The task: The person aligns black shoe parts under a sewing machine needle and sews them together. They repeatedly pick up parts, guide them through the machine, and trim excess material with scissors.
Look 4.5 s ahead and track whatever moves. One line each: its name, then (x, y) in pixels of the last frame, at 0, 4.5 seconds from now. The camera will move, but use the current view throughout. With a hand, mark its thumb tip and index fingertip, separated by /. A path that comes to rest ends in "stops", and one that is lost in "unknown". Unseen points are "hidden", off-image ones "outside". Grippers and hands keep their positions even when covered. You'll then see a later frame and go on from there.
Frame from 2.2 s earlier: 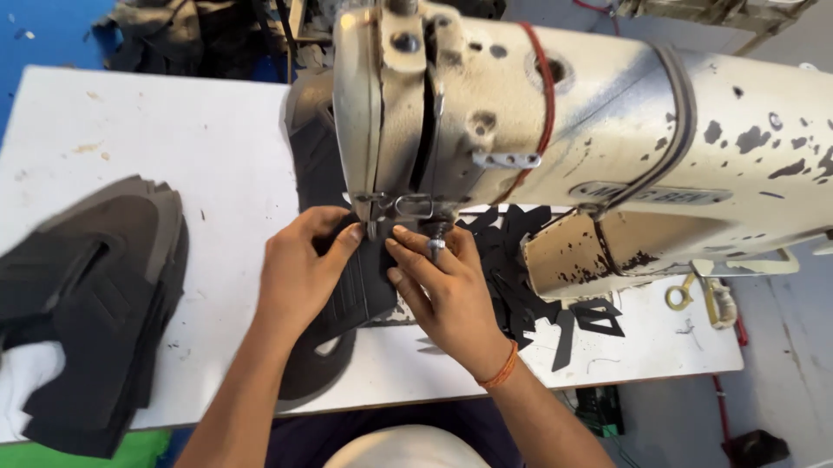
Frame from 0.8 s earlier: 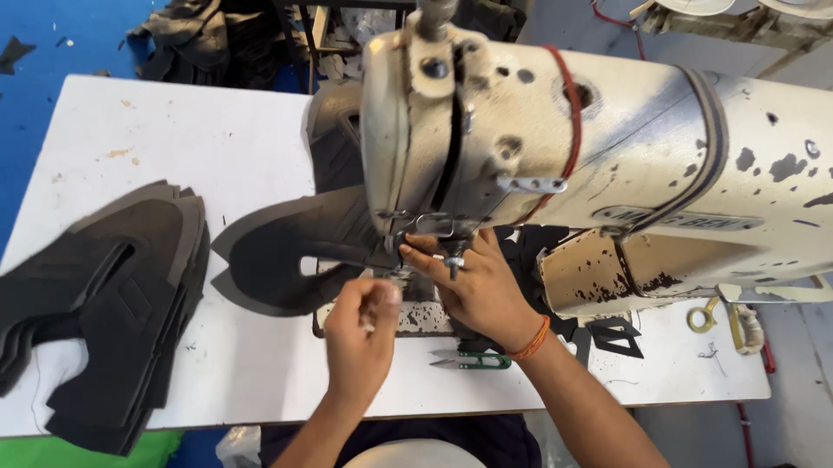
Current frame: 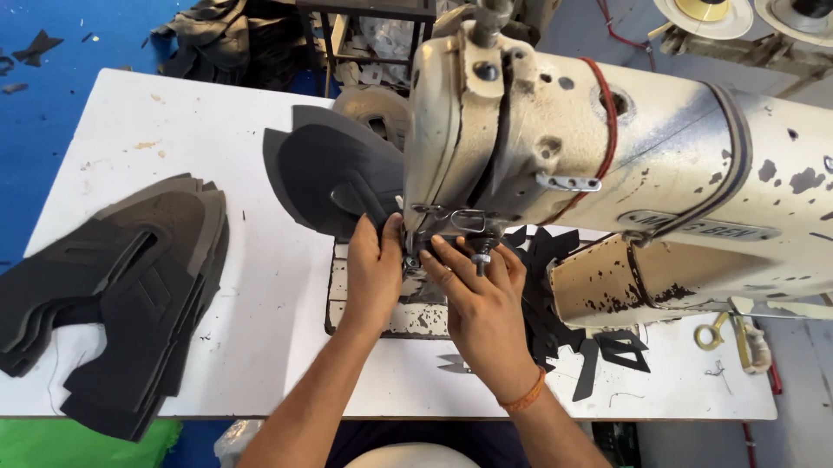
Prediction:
black shoe upper: (364, 195) (333, 241)
right hand: (458, 287)/(426, 253) (721, 300)/(757, 297)

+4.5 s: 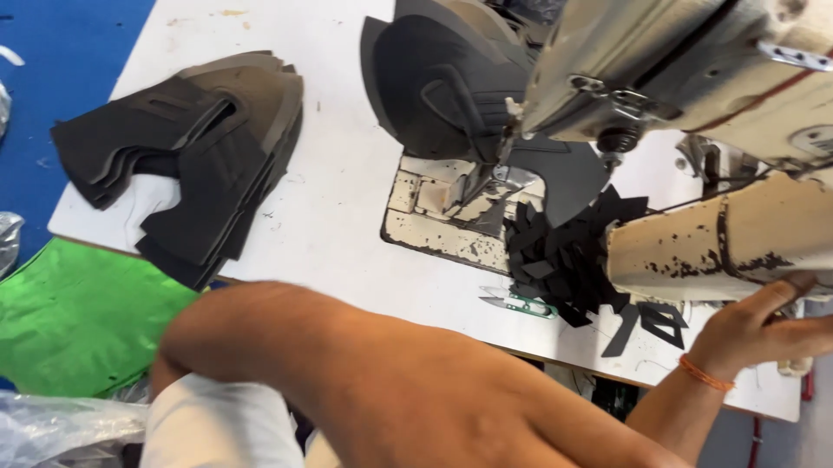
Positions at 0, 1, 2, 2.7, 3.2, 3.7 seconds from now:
right hand: (799, 288)/outside (795, 290)/outside (801, 290)/outside (794, 285)/(831, 279) (788, 287)/outside (619, 308)/(634, 302)

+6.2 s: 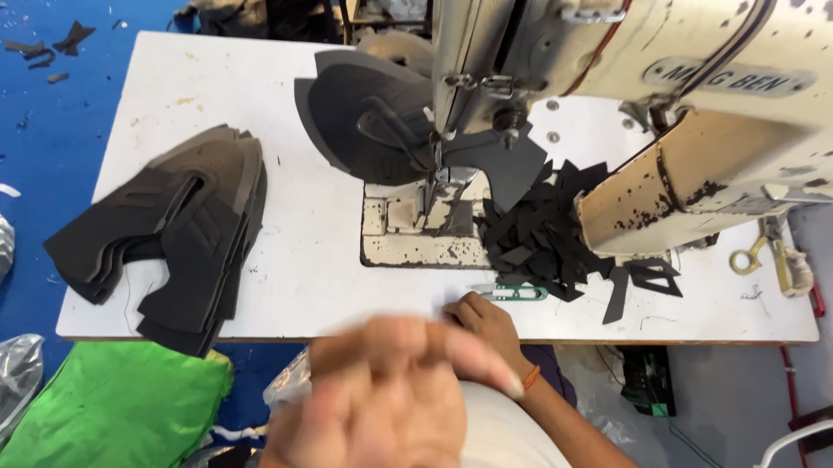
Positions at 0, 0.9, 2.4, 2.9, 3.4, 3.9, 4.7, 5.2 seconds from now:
black shoe upper: (176, 224) (176, 224) (458, 254) (485, 261) (378, 277) (470, 257) (503, 235) (486, 228)
small black strip: hidden hidden hidden hidden hidden hidden (467, 346) (478, 289)
left hand: (468, 453)/(375, 369) (392, 268)/(301, 188) (410, 338)/(378, 304) (373, 340)/(369, 332) (338, 342)/(341, 328) (406, 309)/(405, 295) (440, 300)/(440, 284) (446, 312)/(449, 288)
right hand: (450, 328)/(452, 316) (453, 323)/(454, 316) (451, 299)/(436, 280) (467, 318)/(446, 298) (539, 253)/(540, 243) (571, 225)/(577, 222) (489, 325)/(491, 284) (478, 301)/(484, 262)

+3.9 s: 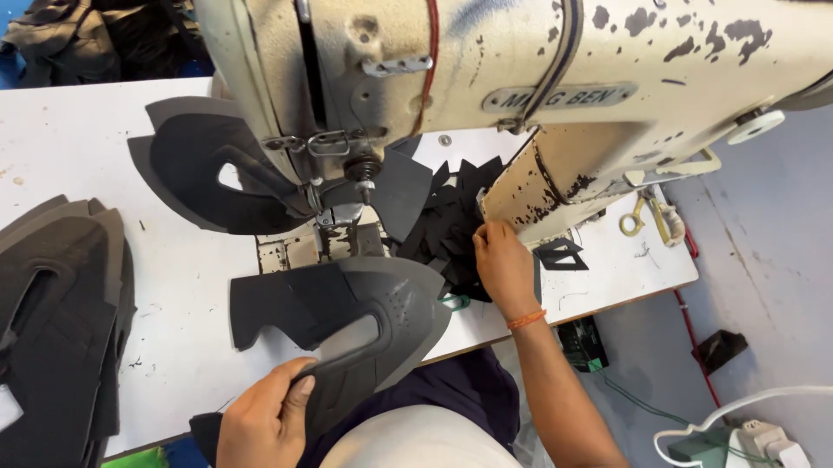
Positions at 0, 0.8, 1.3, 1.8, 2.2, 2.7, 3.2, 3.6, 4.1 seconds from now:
black shoe upper: (358, 319) (364, 318) (328, 336) (331, 348) (308, 363) (302, 373) (339, 356) (327, 375) (329, 271)
small black strip: hidden (373, 418) (363, 365) (377, 379) (372, 394) (391, 421) (388, 417) (381, 421) (379, 312)
left hand: (310, 380)/(308, 363) (337, 371)/(337, 350) (342, 388)/(342, 358) (350, 401)/(347, 364) (361, 420)/(341, 387) (372, 454)/(361, 428) (376, 443)/(364, 421) (370, 439)/(363, 419) (369, 310)/(361, 311)
right hand: (474, 239)/(479, 234) (395, 386)/(389, 340) (367, 377)/(363, 335) (386, 407)/(379, 367) (389, 410)/(395, 387) (415, 420)/(403, 379) (403, 422)/(407, 401) (400, 423)/(399, 411) (399, 322)/(399, 296)

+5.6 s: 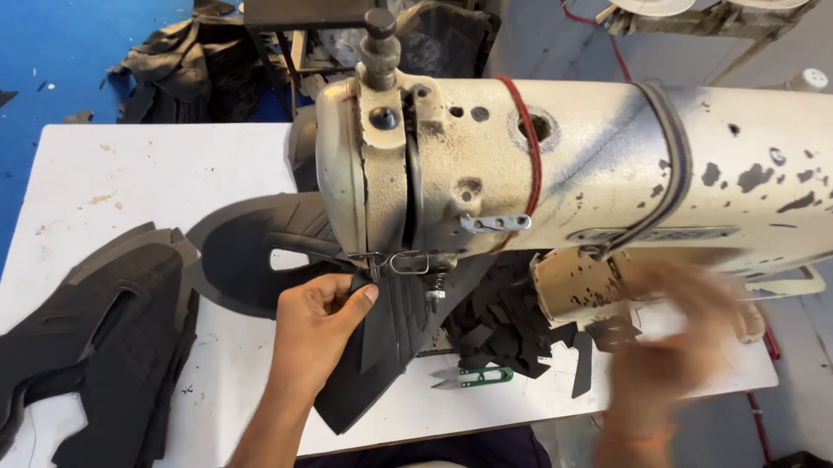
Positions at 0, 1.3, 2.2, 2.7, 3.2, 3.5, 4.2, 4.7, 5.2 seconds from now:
black shoe upper: (306, 149) (308, 183) (308, 190) stops
black shoe upper: (341, 266) (371, 306) (374, 317) (369, 297) (360, 301) (353, 278) (357, 257) (351, 255) (319, 286)
small black strip: (377, 328) (367, 306) (371, 315) (372, 307) (376, 305) hidden hidden hidden hidden
left hand: (370, 289)/(368, 295) (360, 285)/(356, 283) (362, 285)/(362, 276) (368, 296)/(366, 284) (367, 287)/(369, 269) (360, 260)/(359, 248) (367, 272)/(355, 273) (352, 255)/(340, 257) (351, 304)/(353, 314)
right hand: (613, 294)/(628, 286) (420, 197)/(419, 175) (379, 332)/(396, 290) (383, 307)/(397, 262) (397, 296)/(404, 272) (390, 267)/(389, 258) (396, 332)/(410, 280) (388, 310)/(398, 260) (415, 304)/(418, 271)

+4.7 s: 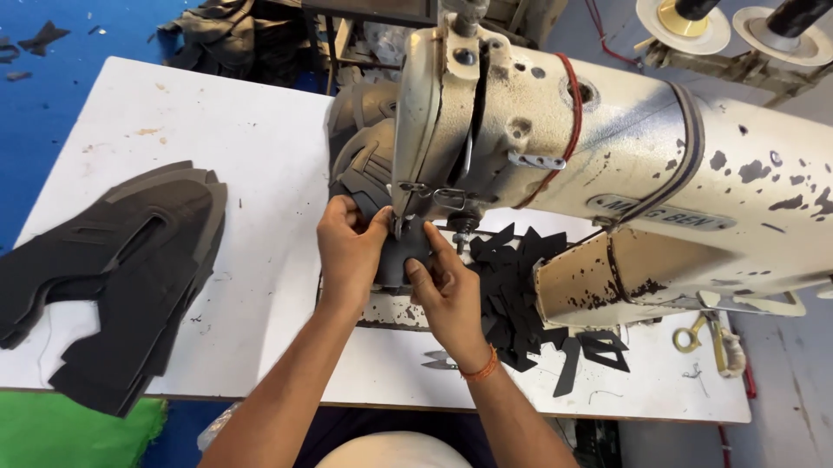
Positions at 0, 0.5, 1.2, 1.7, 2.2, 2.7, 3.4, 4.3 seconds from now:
black shoe upper: (384, 208) (353, 228) (390, 302) (379, 287) (372, 274) (367, 265) (359, 268) (342, 215)
left hand: (386, 207)/(374, 208) (378, 251)/(377, 263) (390, 262)/(370, 251) (388, 238)/(383, 236) (389, 238)/(369, 231) (395, 245)/(372, 226) (400, 258)/(359, 191) (393, 230)/(392, 254)
right hand: (409, 264)/(425, 222) (437, 258)/(445, 229) (425, 271)/(416, 247) (420, 267)/(415, 238) (419, 266)/(419, 239) (411, 286)/(414, 256) (417, 265)/(419, 234) (423, 264)/(420, 236)

